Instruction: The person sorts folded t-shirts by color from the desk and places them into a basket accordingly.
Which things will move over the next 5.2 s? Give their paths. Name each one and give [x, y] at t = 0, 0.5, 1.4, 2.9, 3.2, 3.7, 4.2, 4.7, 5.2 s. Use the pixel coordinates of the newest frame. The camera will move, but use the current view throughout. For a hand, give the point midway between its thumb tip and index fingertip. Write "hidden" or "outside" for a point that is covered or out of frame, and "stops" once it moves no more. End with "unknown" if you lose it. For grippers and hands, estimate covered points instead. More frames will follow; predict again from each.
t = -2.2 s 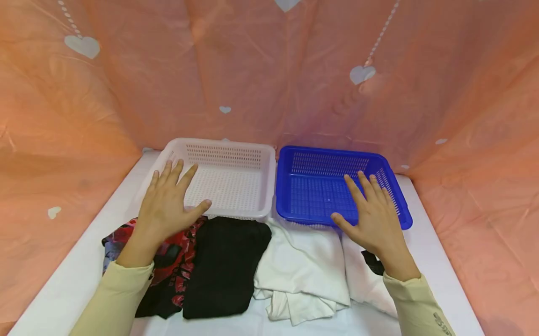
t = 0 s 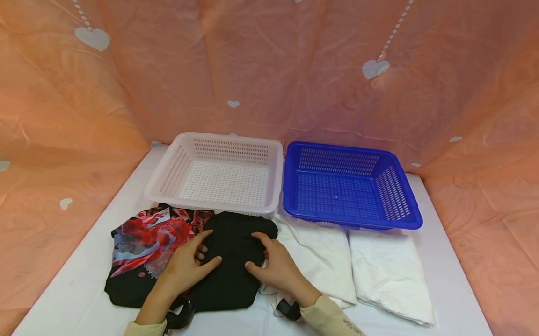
black folded t-shirt: [232, 260] [232, 260] [232, 259] [233, 237] [232, 217] [229, 171] [230, 151] [226, 170] [225, 174]
left hand: [214, 245] [215, 246] [218, 246] [210, 233] [206, 213] [202, 167] [205, 144] [205, 163] [204, 167]
right hand: [246, 248] [243, 249] [239, 244] [243, 235] [245, 215] [243, 169] [242, 147] [234, 164] [233, 171]

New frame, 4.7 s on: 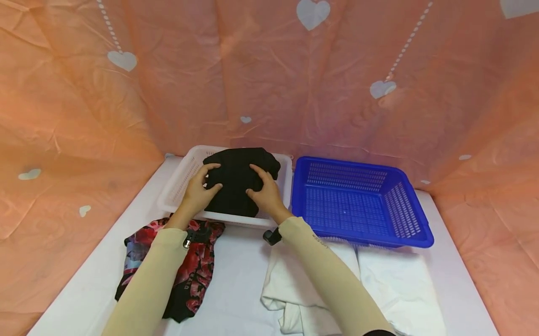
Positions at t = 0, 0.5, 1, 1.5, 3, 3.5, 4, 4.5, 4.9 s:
red floral print t-shirt: [180, 267] [180, 267] [180, 267] [180, 267] [172, 267] [176, 270] [165, 263] [174, 241] [185, 221]
left hand: [217, 175] [215, 179] [215, 183] [202, 177] [150, 253] [154, 257] [133, 255] [142, 237] [154, 218]
right hand: [244, 177] [243, 184] [245, 188] [241, 186] [192, 258] [188, 264] [180, 263] [193, 245] [204, 226]

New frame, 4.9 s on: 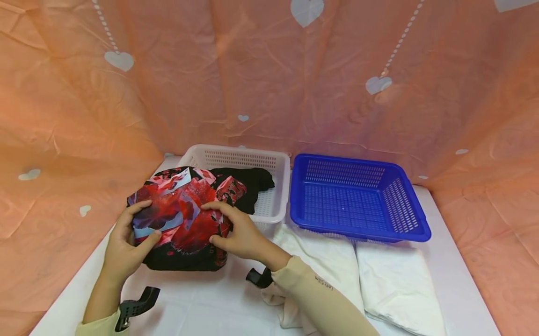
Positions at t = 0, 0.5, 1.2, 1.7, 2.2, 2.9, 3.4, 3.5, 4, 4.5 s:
red floral print t-shirt: [182, 217] [202, 176] [230, 175] [230, 181] [230, 185] stops
cream white folded t-shirt: [317, 274] [317, 274] [317, 274] [317, 274] [317, 274] [317, 274] [317, 274] [317, 274] [317, 274] [300, 269]
left hand: [153, 216] [173, 179] [209, 171] [209, 173] [205, 175] [231, 207] [268, 240] [271, 245] [274, 259] [278, 259]
right hand: [202, 224] [224, 184] [244, 179] [244, 181] [246, 182] [286, 211] [328, 243] [332, 249] [340, 265] [335, 265]

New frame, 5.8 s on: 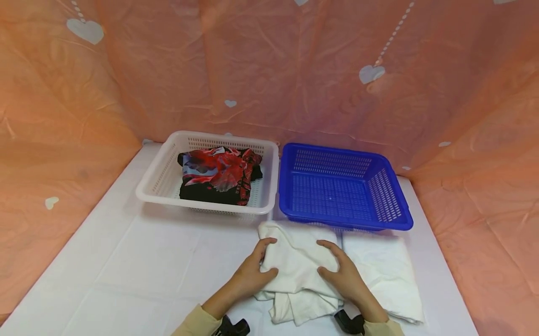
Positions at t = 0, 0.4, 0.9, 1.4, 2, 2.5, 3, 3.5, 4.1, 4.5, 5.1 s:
cream white folded t-shirt: [299, 272] [299, 274] [302, 263] [325, 223] [350, 172] [348, 175] [343, 185] [340, 188] [341, 192] stops
left hand: [274, 254] [274, 257] [272, 257] [289, 220] [310, 169] [318, 170] [317, 181] [312, 184] [320, 178] [343, 198] [351, 247]
right hand: [315, 255] [311, 261] [320, 260] [348, 227] [374, 178] [368, 174] [358, 185] [353, 186] [363, 189] [382, 210] [402, 253]

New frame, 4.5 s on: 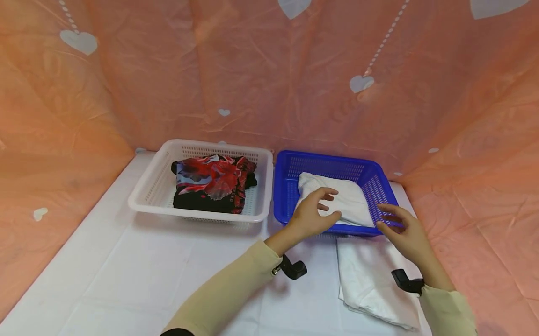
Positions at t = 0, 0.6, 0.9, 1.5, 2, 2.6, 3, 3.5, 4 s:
bright white folded t-shirt: [376, 281] [376, 281] [376, 281] [372, 280] [367, 283] [358, 287] [353, 275] [348, 220] [343, 190]
left hand: [337, 205] [346, 254] [345, 257] [349, 257] [352, 263] [347, 272] [342, 261] [330, 212] [320, 179]
right hand: [375, 216] [396, 259] [392, 267] [384, 269] [377, 274] [373, 281] [376, 267] [373, 216] [357, 183]

